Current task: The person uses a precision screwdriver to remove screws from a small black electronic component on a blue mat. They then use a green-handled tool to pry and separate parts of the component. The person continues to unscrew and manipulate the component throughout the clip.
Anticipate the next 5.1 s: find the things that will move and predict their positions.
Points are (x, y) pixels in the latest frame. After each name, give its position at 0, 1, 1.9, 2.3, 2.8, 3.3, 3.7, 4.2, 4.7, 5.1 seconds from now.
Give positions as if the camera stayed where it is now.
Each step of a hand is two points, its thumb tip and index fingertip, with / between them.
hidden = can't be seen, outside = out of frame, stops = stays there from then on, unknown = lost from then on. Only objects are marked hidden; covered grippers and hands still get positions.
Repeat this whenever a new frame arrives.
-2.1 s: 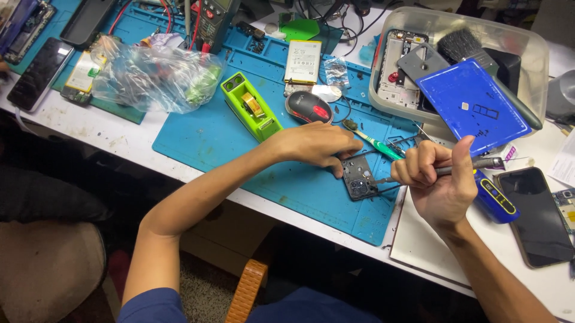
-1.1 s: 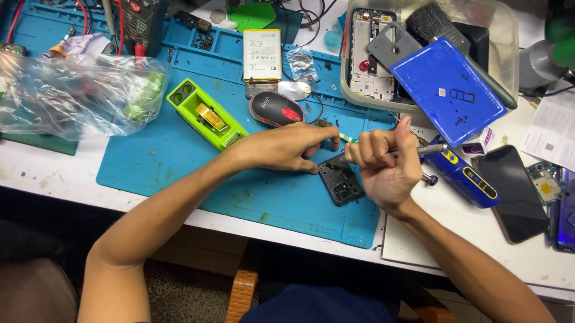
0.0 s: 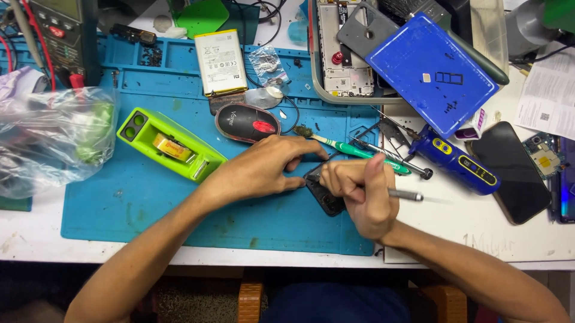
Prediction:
gray metal precision tool: (382, 191) (370, 208) (375, 202) (389, 177) (390, 176) (387, 195) (382, 168) (370, 205) (374, 197) (383, 196)
black phone frame with camera cover: (326, 191) (320, 179) (319, 180) (324, 186) (325, 187) (323, 186) (324, 188) (318, 182) (316, 183) (320, 186)
right hand: (382, 150)/(365, 201) (365, 170)/(341, 209) (368, 162)/(343, 202) (381, 141)/(361, 188) (384, 140)/(362, 187) (370, 157)/(359, 199) (359, 133)/(361, 182) (354, 163)/(345, 209) (358, 154)/(348, 201) (360, 159)/(357, 204)

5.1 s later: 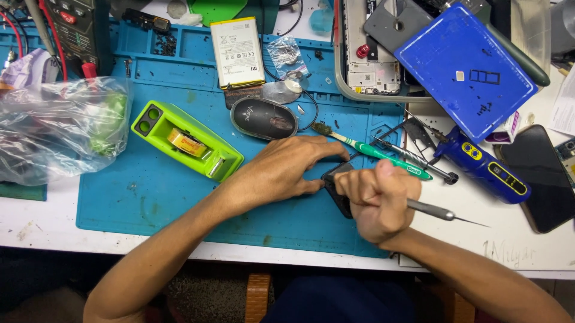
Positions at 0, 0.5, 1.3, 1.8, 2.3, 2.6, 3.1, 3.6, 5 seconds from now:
gray metal precision tool: (409, 204) (427, 174) (426, 160) (416, 110) (408, 113) (398, 106) (408, 118) (404, 121) (421, 131)
black phone frame with camera cover: (338, 188) (349, 190) stops
left hand: (317, 184)/(350, 145) (327, 178)/(351, 153) (325, 185)/(351, 150) (325, 187)/(349, 146) (325, 188)/(345, 150) (326, 188)/(346, 156) (327, 187)/(344, 162) (327, 187)/(344, 163) (322, 188)/(324, 164)
right hand: (385, 164)/(379, 210) (400, 139)/(402, 183) (394, 139)/(406, 176) (397, 95)/(398, 131) (383, 87)/(388, 132) (369, 83)/(381, 128) (374, 98)/(387, 139) (373, 103)/(388, 141) (434, 96)/(397, 144)

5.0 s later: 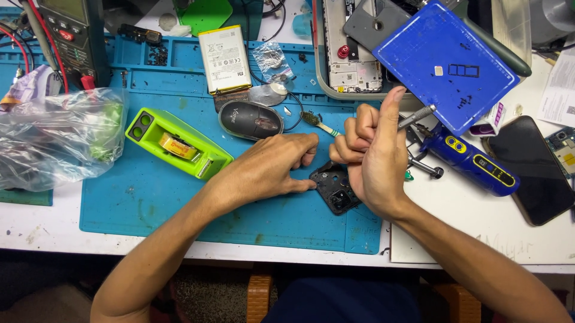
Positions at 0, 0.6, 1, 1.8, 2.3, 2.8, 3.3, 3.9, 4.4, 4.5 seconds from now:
gray metal precision tool: (395, 127) (395, 124) (393, 124) (402, 169) (396, 175) (395, 143) (391, 125) (387, 160) (382, 168) (376, 196)
black phone frame with camera cover: (335, 188) (335, 187) (334, 187) (334, 190) (333, 190) (336, 189) (337, 187) (332, 191) (328, 190) (324, 191)
left hand: (309, 186)/(311, 163) (309, 186)/(336, 148) (310, 185)/(339, 151) (309, 187)/(315, 163) (308, 187)/(316, 165) (309, 187)/(315, 167) stops
right hand: (404, 92)/(375, 141) (400, 92)/(375, 136) (399, 92)/(373, 136) (392, 128)/(379, 181) (386, 132)/(372, 186) (379, 106)/(376, 162) (372, 94)/(376, 147) (364, 121)/(363, 177) (362, 129)/(356, 184) (357, 148)/(350, 202)

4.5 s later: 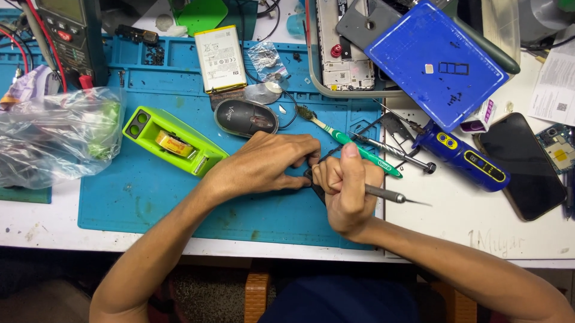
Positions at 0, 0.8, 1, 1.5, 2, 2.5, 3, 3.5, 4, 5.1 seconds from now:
gray metal precision tool: (368, 190) (358, 210) (377, 186) (375, 187) (376, 159) (365, 174) (396, 185) (407, 167) (404, 158) (383, 140)
black phone frame with camera cover: (319, 187) (332, 168) (322, 188) (321, 189) (325, 188) (319, 185) (326, 184) (329, 185) (328, 181) (326, 181)
left hand: (305, 185)/(313, 165) (305, 185)/(312, 164) (305, 184)/(310, 164) (304, 186)/(312, 165) (305, 185)/(312, 164) (305, 184)/(311, 162) (306, 185)/(310, 160) (315, 171)/(316, 158) (303, 151)/(309, 147) (302, 183)/(310, 146)
right hand: (349, 143)/(344, 196) (341, 160)/(333, 210) (358, 143)/(354, 191) (350, 145)/(353, 195) (354, 129)/(357, 178) (340, 134)/(341, 184) (380, 142)/(371, 187) (387, 124)/(379, 173) (381, 122)/(378, 171) (349, 118)/(364, 155)

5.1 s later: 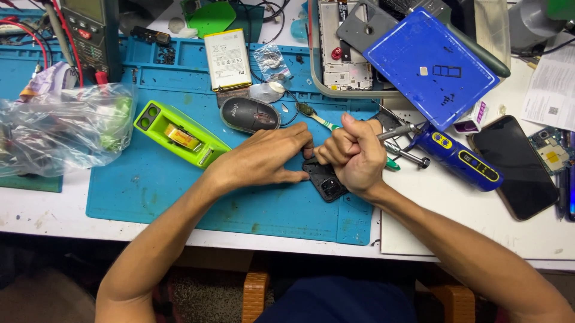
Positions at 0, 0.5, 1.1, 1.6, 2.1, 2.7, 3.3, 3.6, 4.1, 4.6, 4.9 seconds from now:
gray metal precision tool: (379, 137) (382, 151) (383, 139) (386, 138) (375, 115) (363, 160) (380, 167) (381, 160) (378, 153) (369, 111) (363, 139)
left hand: (302, 178)/(311, 144) (302, 180)/(310, 148) (304, 180)/(310, 148) (302, 181)/(310, 148) (305, 179)/(310, 148) (302, 180)/(310, 147) (303, 181)/(307, 151) stops
right hand: (347, 116)/(361, 152) (353, 125)/(363, 163) (354, 117)/(366, 153) (358, 114)/(367, 153) (343, 100)/(361, 134) (333, 128)/(345, 171) (345, 139)/(361, 177) (350, 136)/(363, 172) (341, 140)/(360, 172) (338, 103)/(358, 131) (321, 121)/(347, 157)

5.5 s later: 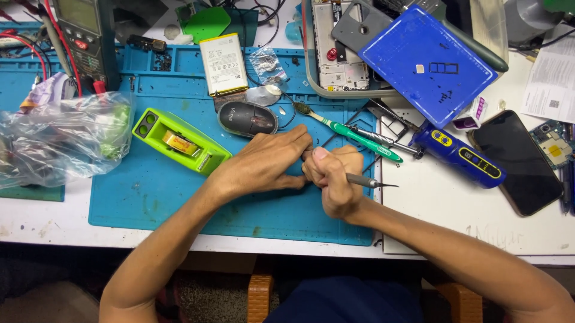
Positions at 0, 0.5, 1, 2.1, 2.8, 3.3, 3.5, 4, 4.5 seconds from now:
gray metal precision tool: (349, 178) (350, 207) (381, 184) (370, 146) (392, 131) (402, 127) (399, 124) (385, 120) (462, 101)
black phone frame with camera cover: (321, 170) (323, 162) (321, 179) (325, 181) (330, 175) stops
left hand: (300, 182)/(307, 151) (301, 184)/(307, 150) (305, 183)/(304, 148) (305, 182)/(303, 151) (300, 164)/(301, 164) (303, 157)/(300, 157) (305, 147)/(309, 147) (324, 197)/(315, 141) (347, 201)/(314, 151)
right hand: (314, 147)/(331, 190) (315, 170)/(327, 209) (349, 154)/(360, 189) (330, 136)/(357, 164) (356, 115)/(374, 148) (368, 104)/(384, 142) (368, 101)/(383, 140) (351, 109)/(369, 140) (439, 71)/(438, 116)

